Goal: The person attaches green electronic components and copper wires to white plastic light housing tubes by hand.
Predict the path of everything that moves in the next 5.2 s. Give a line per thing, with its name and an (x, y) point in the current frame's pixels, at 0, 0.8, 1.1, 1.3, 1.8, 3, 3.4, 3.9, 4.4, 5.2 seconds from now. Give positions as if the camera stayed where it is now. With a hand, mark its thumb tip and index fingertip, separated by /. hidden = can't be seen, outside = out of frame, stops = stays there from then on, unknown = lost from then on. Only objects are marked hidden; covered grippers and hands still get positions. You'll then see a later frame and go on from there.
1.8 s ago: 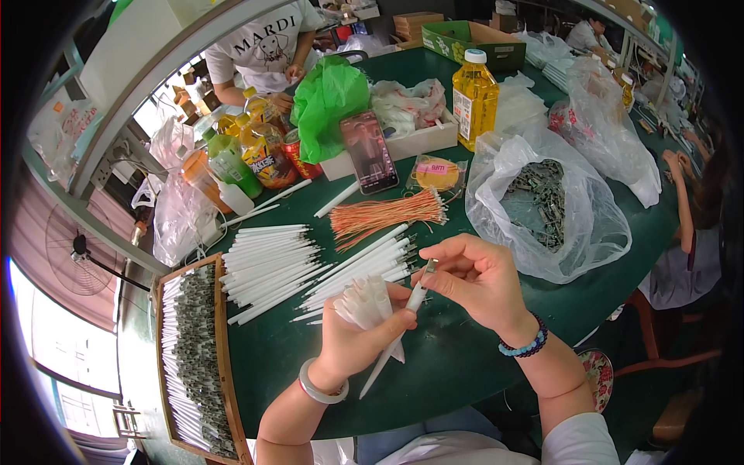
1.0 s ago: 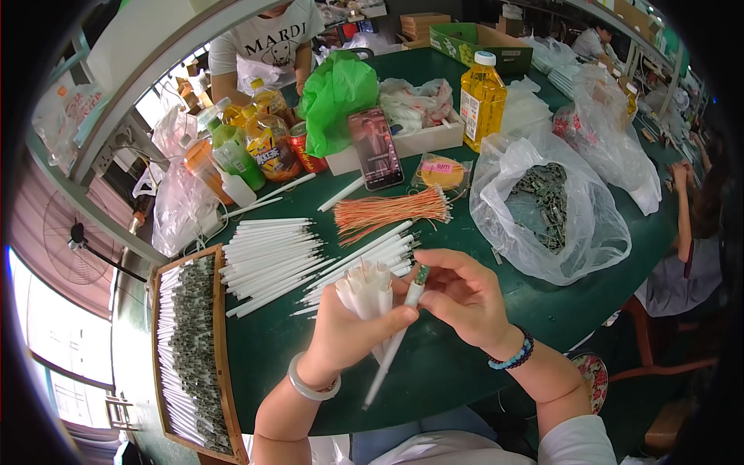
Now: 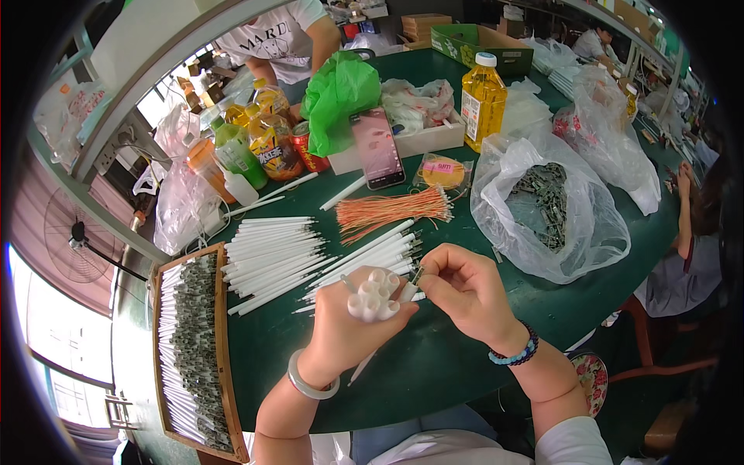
bundle of white plastic tubes: (373, 298) (370, 295) (372, 298) (385, 307) (392, 315) (374, 297) (407, 307) (373, 286) (376, 292) (375, 295)
white plastic tube: (389, 323) (388, 344) (390, 343) (386, 350) (385, 358) (390, 346) (335, 321) (388, 312) (388, 312) hidden
small green circuit board: (417, 276) (415, 271) (412, 273) (416, 278) (419, 286) (410, 287) (418, 298) (427, 310) stops
small green circuit board: hidden hidden hidden hidden hidden hidden hidden hidden (410, 286) (439, 255)
left hand: (409, 311)/(398, 286) (410, 319)/(408, 259) (411, 317)/(409, 259) (415, 319)/(416, 265) (413, 322)/(424, 274) (409, 326)/(399, 284) (400, 318)/(406, 305) (397, 294)/(389, 278) (403, 278)/(392, 266) (404, 288)/(396, 272)
right hand: (421, 284)/(424, 280) (422, 277)/(419, 277) (419, 288)/(417, 277) (420, 292)/(420, 281) (422, 295)/(423, 289) (436, 282)/(428, 269) (548, 203)/(544, 198) (548, 197)/(549, 193) (421, 300)/(421, 289) (434, 273)/(429, 246)

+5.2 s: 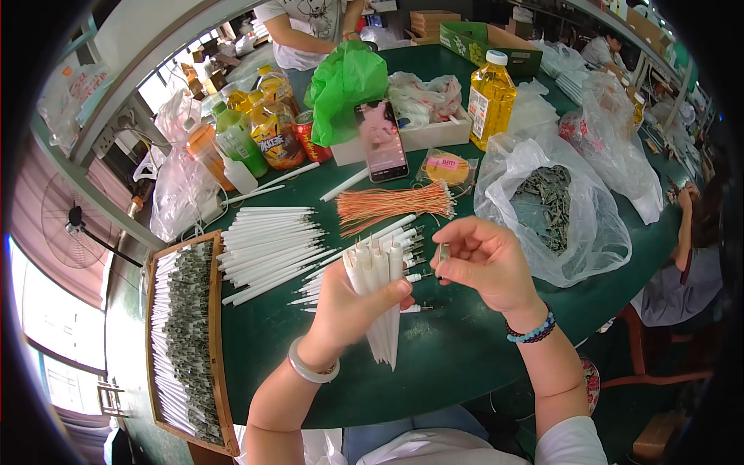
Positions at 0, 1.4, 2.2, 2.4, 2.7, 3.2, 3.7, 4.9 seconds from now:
bundle of white plastic tubes: (377, 291) (384, 313) (401, 295) (399, 301) (395, 288) (377, 276) (365, 279) (374, 304)
white plastic tube: hidden (423, 285) (395, 320) stops
small green circuit board: (444, 252) (442, 264) (428, 322) stops
small green circuit board: hidden hidden hidden hidden (551, 195) (413, 276) (420, 265) (414, 264)
left hand: (406, 284)/(399, 268) (420, 305)/(412, 287) (400, 304)/(400, 294) (400, 309)/(398, 300) (396, 300)/(392, 289) (405, 288)/(400, 277) (398, 284)/(388, 273) (419, 303)/(403, 278)
right hand: (438, 270)/(434, 242) (428, 298)/(449, 244) (521, 195)/(524, 190) (525, 197)/(530, 194) (551, 201)/(552, 199) (430, 282)/(425, 269) (417, 274)/(419, 255) (423, 270)/(414, 241)

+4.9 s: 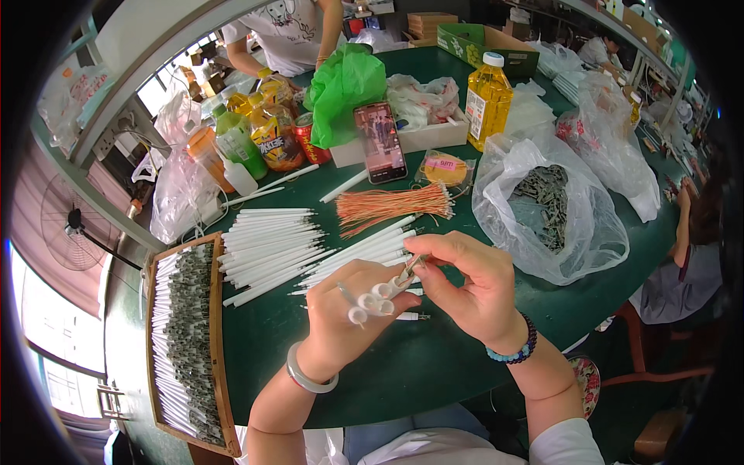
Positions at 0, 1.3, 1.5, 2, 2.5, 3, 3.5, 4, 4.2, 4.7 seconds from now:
bundle of white plastic tubes: (374, 302) (408, 295) (397, 284) (352, 282) (370, 282) (366, 291) (373, 291) (387, 318) (394, 341) (407, 296)
white plastic tube: (399, 284) (380, 315) (380, 315) (380, 315) (380, 315) hidden hidden hidden hidden hidden
white plastic tube: hidden hidden hidden hidden (384, 308) (382, 327) (394, 292) (410, 290) (407, 300) (357, 315)
small green circuit board: (413, 263) (425, 317) (425, 317) (425, 317) (425, 317) (425, 317) (425, 317) hidden hidden hidden
small green circuit board: hidden hidden hidden hidden (437, 253) (422, 243) (421, 247) (429, 275) (432, 288) (424, 316)
left hand: (419, 302)/(402, 277) (404, 304)/(401, 294) (394, 295)/(390, 280) (388, 278)/(376, 267) (412, 282)/(400, 268) (414, 293)/(400, 266) (416, 296)/(403, 262) (416, 306)/(404, 286) (409, 317)/(408, 295) (400, 305)/(403, 293)
right hand: (422, 268)/(413, 240) (532, 198)/(534, 195) (533, 193)/(534, 192) (532, 197)/(534, 193) (438, 265)/(438, 238) (420, 255)/(421, 226) (416, 259)/(421, 232) (424, 296)/(431, 257) (424, 304)/(436, 274) (544, 187)/(543, 178)

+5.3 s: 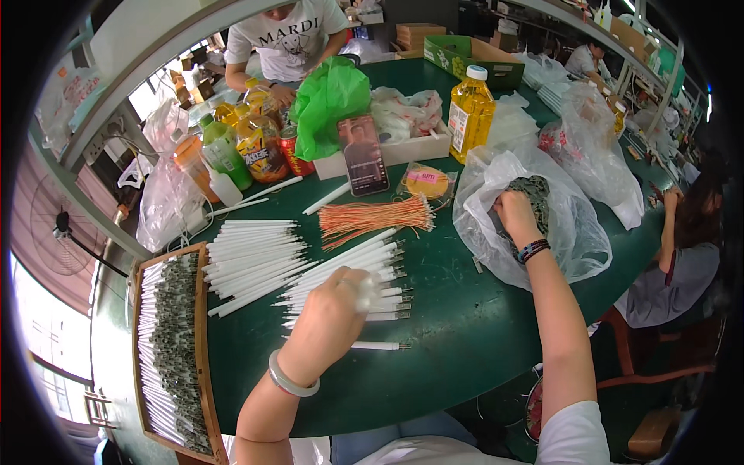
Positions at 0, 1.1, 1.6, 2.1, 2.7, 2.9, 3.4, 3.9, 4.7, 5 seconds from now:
bundle of white plastic tubes: (363, 293) (356, 312) (362, 318) (368, 342) (383, 309) (385, 317) (378, 303) (356, 296) (357, 310) (357, 309)
white plastic tube: hidden (383, 296) (391, 300) (390, 301) (363, 344) stops
small green circuit board: hidden (412, 267) (414, 274) (412, 288) (403, 346) stops
small green circuit board: hidden hidden hidden hidden hidden hidden hidden hidden (399, 299) (399, 281)
left hand: (367, 299)/(368, 283) (395, 319)/(385, 286) (402, 322)/(395, 289) (386, 321)/(389, 289) (374, 316)/(389, 300) (381, 328)/(385, 319) (367, 313)/(375, 293) (368, 300)/(366, 281) (392, 311)/(394, 301) (387, 301)/(393, 297)
right hand: (497, 209)/(501, 205) (401, 278)/(402, 258) (408, 285)/(407, 261) (406, 305)/(415, 272) (534, 203)/(534, 197) (524, 216)/(523, 212) (526, 217)/(528, 218) (523, 223)/(527, 221) (407, 303)/(403, 294) (399, 291)/(398, 272)

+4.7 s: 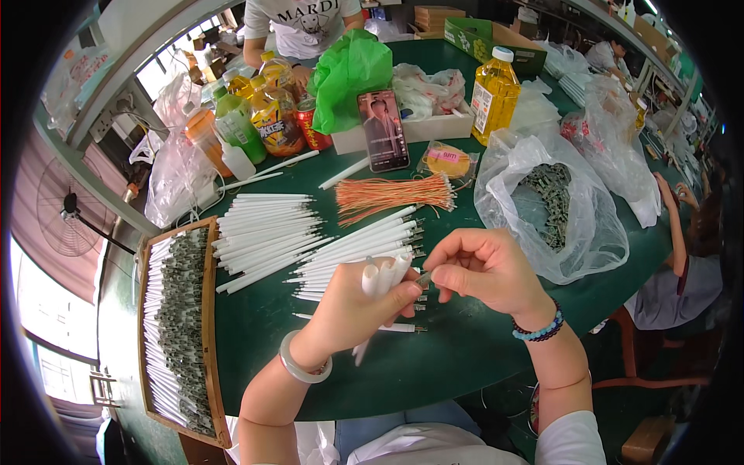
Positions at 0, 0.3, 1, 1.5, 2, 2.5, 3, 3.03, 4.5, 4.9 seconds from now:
bundle of white plastic tubes: (379, 288) (379, 288) (374, 285) (378, 289) (387, 321) (400, 296) (387, 280) (387, 276) (377, 290) (374, 282)
white plastic tube: hidden (387, 297) (394, 306) (414, 276) (425, 283) (328, 310) (377, 310) (377, 310) hidden hidden
small green circuit board: (424, 279) (426, 260) (439, 239) (439, 241) (445, 270) (418, 313) (422, 313) (422, 313) hidden hidden
left hand: (417, 292)/(419, 281) (413, 280)/(418, 277) (406, 280)/(419, 262) (405, 283)/(413, 251) (421, 305)/(418, 274) (379, 302)/(388, 288) (385, 282)/(380, 273) (388, 281)/(381, 272) (405, 276)/(412, 245) (409, 277)/(414, 259)
right hand: (434, 284)/(429, 274) (427, 270)/(427, 250) (433, 249)/(434, 222) (435, 254)/(435, 229) (430, 298)/(451, 243) (563, 207)/(559, 202) (556, 208)/(553, 202) (557, 209)/(555, 202) (444, 251)/(444, 221) (436, 245)/(436, 214)

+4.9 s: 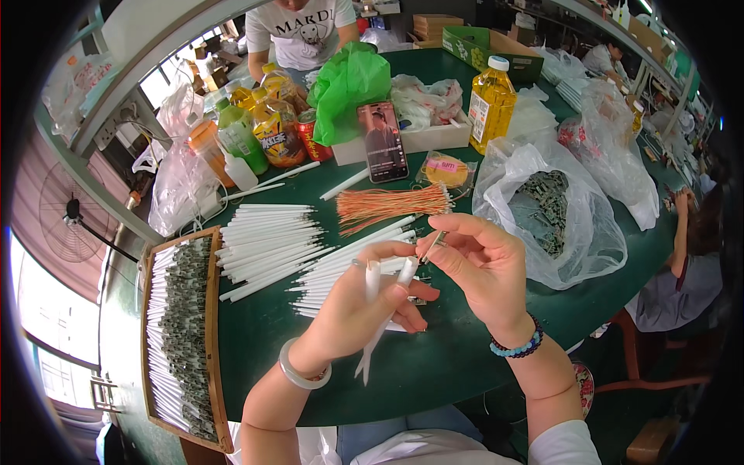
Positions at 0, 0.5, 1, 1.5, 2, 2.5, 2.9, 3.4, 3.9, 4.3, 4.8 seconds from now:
bundle of white plastic tubes: (372, 291) (380, 291) (385, 301) (391, 304) (335, 291) (351, 289) (348, 289) (377, 285) (399, 293) (397, 295) (384, 294)
white plastic tube: (387, 314) (393, 312) (416, 290) (419, 294) (347, 276) (383, 278) (380, 279) (392, 277) (323, 320) (386, 328) (386, 328)
small green circuit board: (434, 243) (429, 251) (443, 275) (444, 276) (292, 201) (357, 214) (355, 213) (391, 278) (419, 328) stops
small green circuit board: hidden hidden hidden hidden hidden hidden hidden hidden hidden (422, 285) (439, 254)
left hand: (405, 285)/(410, 267) (405, 293)/(411, 256) (412, 305)/(408, 276) (411, 311)/(412, 285) (312, 233)/(309, 205) (377, 263)/(368, 230) (376, 265)/(363, 227) (379, 286)/(393, 264) (379, 304)/(389, 293) (419, 297)/(416, 284) (401, 274)/(405, 266)
right hand: (431, 254)/(430, 224) (427, 262)/(425, 230) (422, 303)/(434, 254) (433, 300)/(449, 260) (404, 344)/(393, 342) (422, 337)/(415, 333) (421, 341)/(418, 342) (480, 274)/(478, 258) (547, 218)/(553, 216) (432, 297)/(433, 289) (440, 258)/(442, 233)

